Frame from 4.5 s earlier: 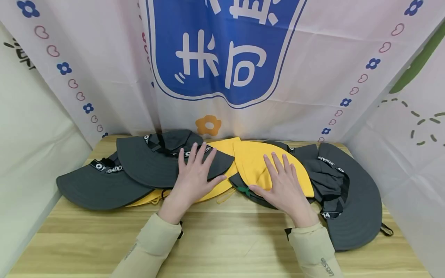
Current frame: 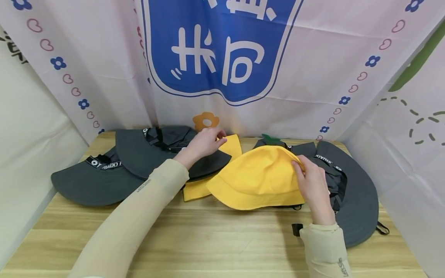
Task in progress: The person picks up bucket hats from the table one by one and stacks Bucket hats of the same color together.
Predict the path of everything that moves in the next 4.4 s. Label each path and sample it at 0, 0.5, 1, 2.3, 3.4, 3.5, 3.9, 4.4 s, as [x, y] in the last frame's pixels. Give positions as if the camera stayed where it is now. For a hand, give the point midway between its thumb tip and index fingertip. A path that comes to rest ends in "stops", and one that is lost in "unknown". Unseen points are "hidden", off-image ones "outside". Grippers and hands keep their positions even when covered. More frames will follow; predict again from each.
yellow bucket hat with sprout: [259, 178] [260, 186] [261, 189] [261, 187] [259, 191] [258, 191] [258, 193] [257, 205]
yellow bucket hat with sprout: [227, 158] [227, 158] [227, 158] [228, 151] [227, 122] [229, 121] [242, 120] [252, 155]
left hand: [220, 139] [214, 141] [214, 139] [205, 140] [203, 104] [206, 102] [220, 97] [250, 130]
right hand: [286, 161] [285, 166] [287, 171] [285, 169] [280, 168] stops

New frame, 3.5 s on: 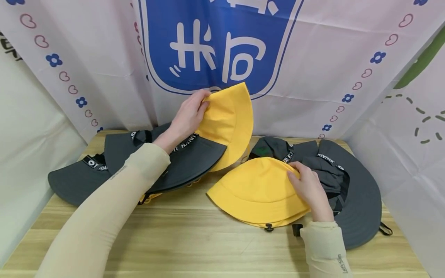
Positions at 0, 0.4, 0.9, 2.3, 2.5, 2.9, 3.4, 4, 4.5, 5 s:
yellow bucket hat with sprout: [259, 192] [258, 194] [258, 206] [257, 219] [257, 219] [258, 222] [257, 227] [234, 221] [223, 214] hidden
yellow bucket hat with sprout: [227, 126] [241, 125] [252, 163] [259, 182] [259, 182] [256, 184] [257, 191] [259, 195] [259, 192] [258, 191]
left hand: [205, 100] [220, 95] [251, 129] [228, 151] [222, 161] [222, 169] [226, 173] [225, 177] [225, 178] [230, 177]
right hand: [282, 168] [281, 170] [280, 170] [280, 175] [281, 174] [281, 173] [285, 179] [287, 186] [286, 176] [283, 173]

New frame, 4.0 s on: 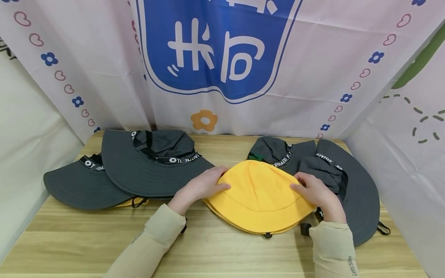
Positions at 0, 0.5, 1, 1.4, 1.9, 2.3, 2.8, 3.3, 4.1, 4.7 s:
yellow bucket hat with sprout: [233, 222] [222, 214] hidden hidden hidden hidden hidden hidden [246, 158] [233, 148]
yellow bucket hat with sprout: [259, 196] [261, 193] [262, 192] [262, 189] [259, 185] [245, 180] [227, 190] [225, 192] [257, 185] [286, 166]
dark gray wide-brim hat: [155, 162] [155, 162] [155, 162] [155, 162] [155, 162] [155, 162] [155, 162] [155, 162] [157, 165] [169, 166]
left hand: [224, 178] [223, 179] [229, 177] [229, 174] [221, 178] [206, 165] [192, 167] [177, 150] [140, 136] [148, 134]
right hand: [286, 186] [285, 176] [282, 173] [283, 168] [284, 163] [271, 162] [244, 169] [243, 175] [278, 171] [310, 160]

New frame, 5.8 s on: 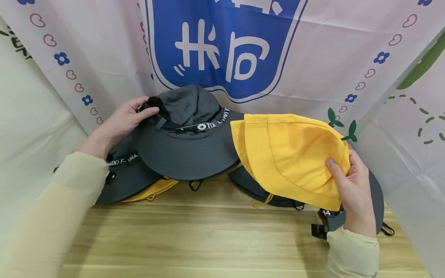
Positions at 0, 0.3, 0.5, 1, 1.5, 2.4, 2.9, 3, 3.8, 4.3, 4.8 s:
yellow bucket hat with sprout: [240, 141] [244, 142] [239, 146] [237, 152] [237, 152] [235, 159] stops
yellow bucket hat with sprout: [298, 159] [302, 160] [296, 162] [291, 166] [290, 168] stops
dark gray wide-brim hat: [190, 134] [208, 152] [220, 160] [231, 177] [231, 181] [227, 176] stops
dark gray wide-brim hat: [125, 174] [125, 174] [125, 174] [125, 174] [125, 174] [125, 174] [125, 174] [125, 174] [126, 168] [126, 168] [120, 161]
left hand: [154, 109] [190, 124] [206, 131] [232, 141] [230, 147] [155, 137] [112, 148] [112, 150] [114, 155] [101, 149] [81, 135]
right hand: [322, 155] [325, 157] [321, 158] [312, 159] [310, 161] [305, 161] [304, 161] [304, 161] [305, 161] [306, 162] [309, 162]

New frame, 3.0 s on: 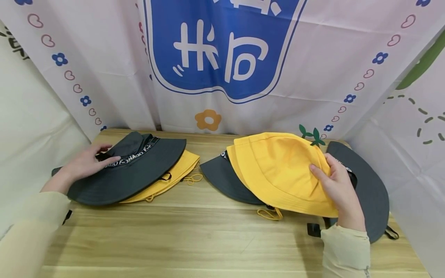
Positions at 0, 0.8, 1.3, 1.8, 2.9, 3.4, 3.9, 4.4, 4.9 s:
yellow bucket hat with sprout: [234, 160] [234, 159] [235, 159] [234, 158] [259, 151] [264, 151] [262, 153] [255, 157] [246, 157]
yellow bucket hat with sprout: [286, 171] [286, 171] [287, 171] [287, 169] [308, 164] [311, 164] [306, 167] [300, 169] [293, 170]
dark gray wide-brim hat: [122, 168] [124, 169] [124, 169] [118, 162] [152, 140] [200, 146] [229, 160] [235, 178] [232, 185]
left hand: [110, 150] [113, 156] [100, 150] [80, 136] [111, 105] [168, 111] [211, 124] [228, 137] [231, 145]
right hand: [303, 161] [304, 162] [305, 162] [308, 162] [333, 159] [336, 159] [329, 160] [321, 161] [313, 161]

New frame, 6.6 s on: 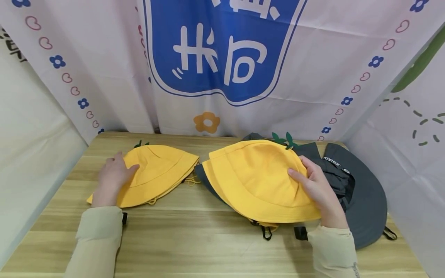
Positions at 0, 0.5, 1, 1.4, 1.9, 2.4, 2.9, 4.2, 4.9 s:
yellow bucket hat with sprout: [211, 176] [198, 188] [193, 193] [197, 202] [197, 202] [197, 202] [197, 202] hidden hidden
yellow bucket hat with sprout: [264, 181] [247, 187] [239, 192] [243, 200] [243, 200] [243, 200] [243, 200] [243, 200] hidden
yellow bucket hat with sprout: [149, 174] [149, 169] [146, 147] [156, 147] [175, 160] [190, 175] [200, 189] [239, 199] [243, 197]
left hand: [123, 158] [122, 148] [113, 133] [118, 130] [145, 138] [164, 146] [173, 151] [219, 162] [226, 160]
right hand: [282, 165] [263, 169] [254, 173] [252, 172] [256, 173] [251, 169] [254, 170] [256, 167] [253, 172]

